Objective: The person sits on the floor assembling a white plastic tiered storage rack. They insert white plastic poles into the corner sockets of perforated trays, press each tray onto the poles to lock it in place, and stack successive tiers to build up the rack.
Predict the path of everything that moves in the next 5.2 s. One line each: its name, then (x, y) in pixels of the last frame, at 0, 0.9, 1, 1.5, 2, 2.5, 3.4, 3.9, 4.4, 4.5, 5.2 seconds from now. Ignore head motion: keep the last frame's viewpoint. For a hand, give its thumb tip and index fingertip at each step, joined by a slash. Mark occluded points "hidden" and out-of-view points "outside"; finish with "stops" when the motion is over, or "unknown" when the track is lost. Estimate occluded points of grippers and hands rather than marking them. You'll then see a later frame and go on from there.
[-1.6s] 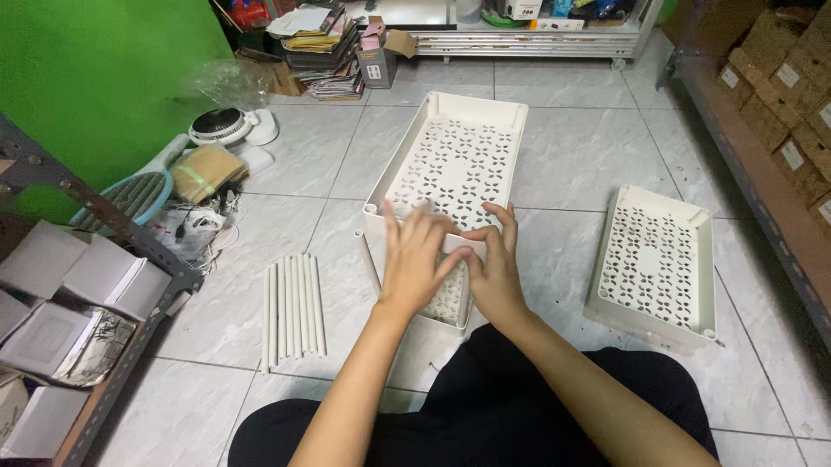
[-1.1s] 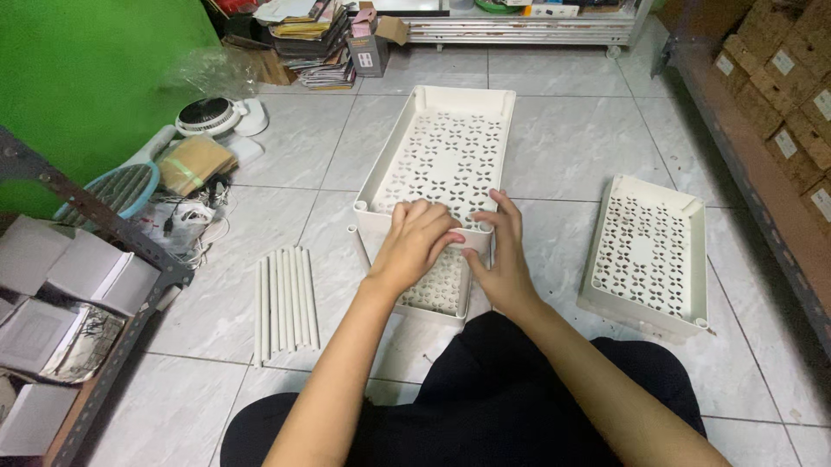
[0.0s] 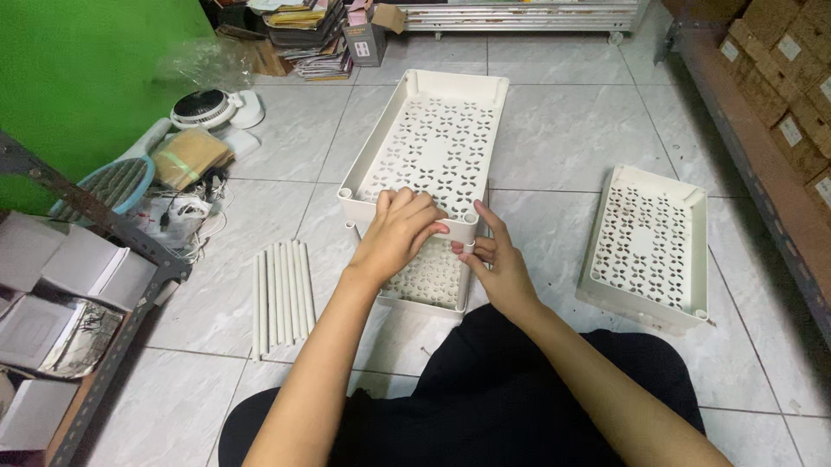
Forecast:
left hand: (443, 231)/(442, 220) (441, 239)/(442, 229) (442, 240)/(442, 230) (431, 233)/(419, 217) (405, 223)/(398, 213) (403, 227)/(391, 210) (421, 236)/(418, 220) (426, 236)/(426, 218) (430, 241)/(430, 224) (430, 239)/(430, 223) (427, 248)/(424, 230)
right hand: (462, 257)/(479, 203) (459, 258)/(472, 215) (460, 257)/(472, 218) (461, 253)/(475, 216) (436, 242)/(438, 209) (444, 234)/(426, 216) (432, 244)/(437, 229) (449, 259)/(462, 231) (428, 267)/(458, 212) (428, 267)/(454, 214) (435, 270)/(443, 235)

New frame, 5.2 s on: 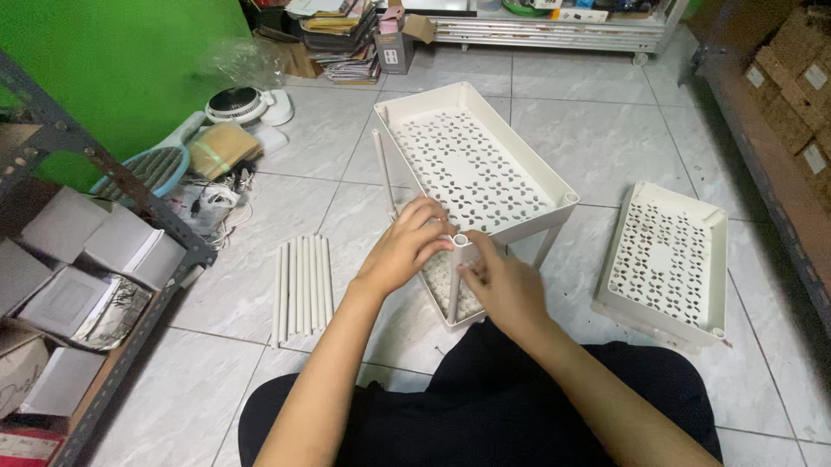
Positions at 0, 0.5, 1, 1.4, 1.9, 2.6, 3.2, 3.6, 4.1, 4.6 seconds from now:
left hand: (454, 251)/(451, 234) (442, 226)/(439, 207) (442, 212)/(446, 199) (439, 211)/(439, 196) (425, 205)/(430, 194) (404, 215)/(402, 205) (420, 223)/(418, 211) (411, 231)/(410, 221) (440, 243)/(434, 222) (449, 241)/(446, 221)
right hand: (459, 273)/(469, 241) (453, 254)/(452, 231) (489, 247)/(485, 228) (463, 227)/(452, 203) (479, 233)/(468, 209) (481, 225)/(473, 210) (442, 225)/(439, 211) (484, 216)/(482, 213) (462, 233)/(458, 218) (476, 238)/(492, 203)

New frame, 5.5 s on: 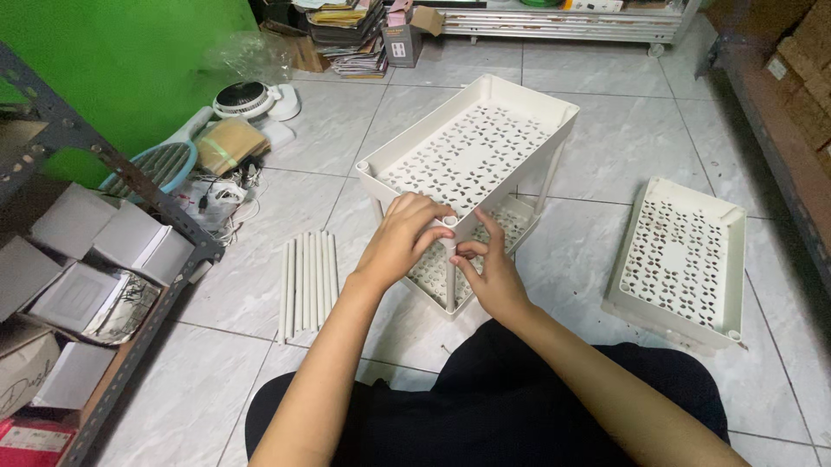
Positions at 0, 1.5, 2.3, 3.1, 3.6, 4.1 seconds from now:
left hand: (452, 235)/(449, 215) (474, 233)/(465, 210) (438, 222)/(442, 209) (455, 229)/(456, 215) (447, 231)/(447, 214) (446, 228)/(446, 214)
right hand: (453, 260)/(480, 210) (470, 246)/(495, 219) (485, 231)/(485, 216) (486, 226)/(484, 217) (506, 229)/(506, 210) (451, 258)/(484, 236)

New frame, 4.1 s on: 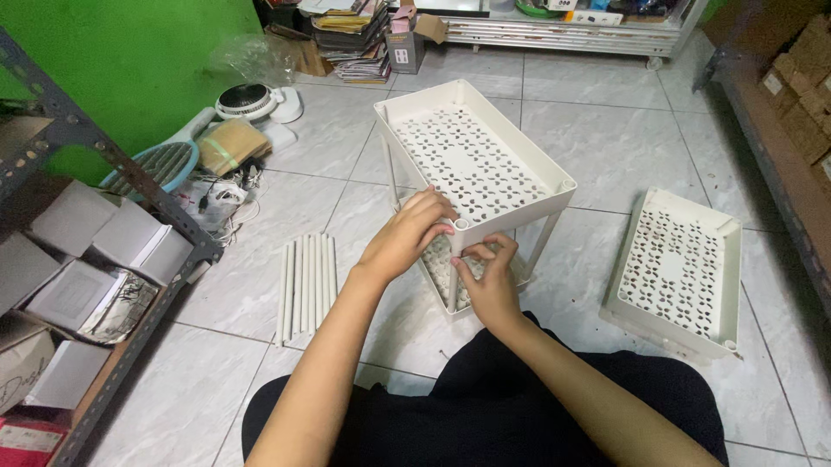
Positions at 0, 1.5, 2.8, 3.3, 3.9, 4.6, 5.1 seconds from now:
left hand: (450, 231)/(450, 217) (454, 239)/(454, 224) (459, 192)/(452, 203) (448, 205)/(449, 206) (498, 231)/(484, 231) (405, 223)/(421, 218) (468, 208)/(461, 220)
right hand: (453, 261)/(486, 240) (480, 246)/(476, 230) (462, 203)/(466, 209) (468, 217)/(465, 217) (523, 233)/(514, 221) (473, 209)/(478, 219) (469, 197)/(473, 209)

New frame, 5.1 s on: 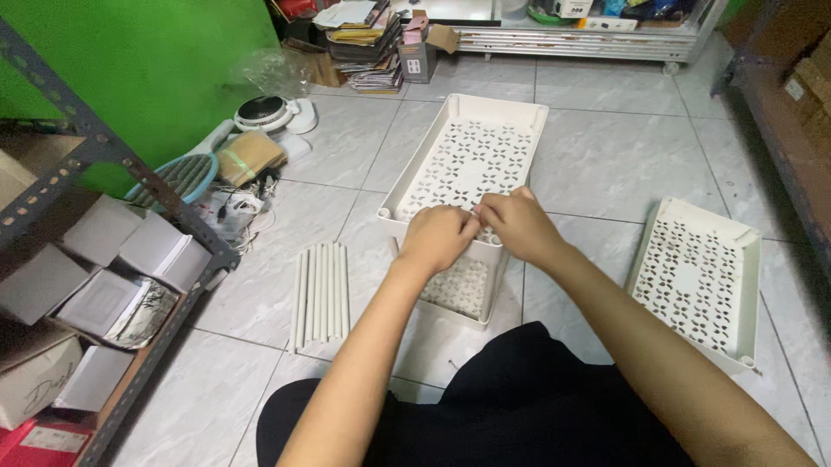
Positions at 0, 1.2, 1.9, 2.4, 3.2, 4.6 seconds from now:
white perforated plastic tray: (469, 171) (477, 175) (472, 176) (475, 182) (472, 191) (467, 184)
white rack base with upright poles: (460, 279) (462, 282) (465, 266) (464, 266) (480, 273) (468, 277)
left hand: (477, 220)/(471, 231) (473, 215)/(463, 230) (429, 215)/(423, 220) (453, 226)/(446, 220) (464, 232)/(467, 226) (496, 227)/(486, 240)
right hand: (478, 209)/(482, 221) (486, 217)/(478, 214) (497, 226)/(502, 211) (466, 226)/(478, 218) (486, 235)/(502, 235) (493, 209)/(503, 216)

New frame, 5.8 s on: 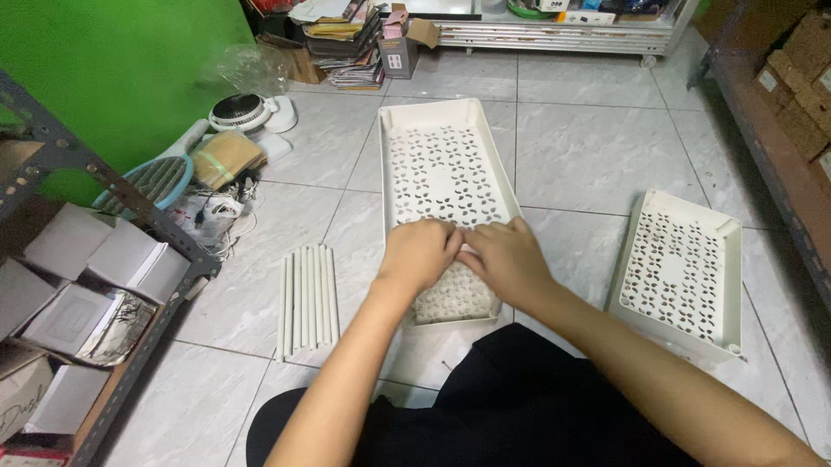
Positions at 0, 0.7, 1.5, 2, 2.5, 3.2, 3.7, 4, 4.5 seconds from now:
white rack base with upright poles: (451, 285) (432, 284) (442, 288) (444, 291) (444, 288) (456, 287) stops
left hand: (462, 230)/(450, 243) (426, 224)/(412, 237) (467, 226)/(456, 245) (467, 225)/(454, 246) (457, 251)/(440, 247) (460, 258)/(462, 244) (314, 260)/(313, 242) (299, 301)/(293, 279) (331, 322)/(323, 307)
right hand: (457, 258)/(463, 239) (453, 214)/(447, 216) (460, 226)/(453, 224) (459, 224)/(452, 229) (470, 212)/(463, 217) (486, 200)/(475, 199) (358, 244)/(348, 221) (327, 295)/(329, 283) (337, 312)/(348, 308)

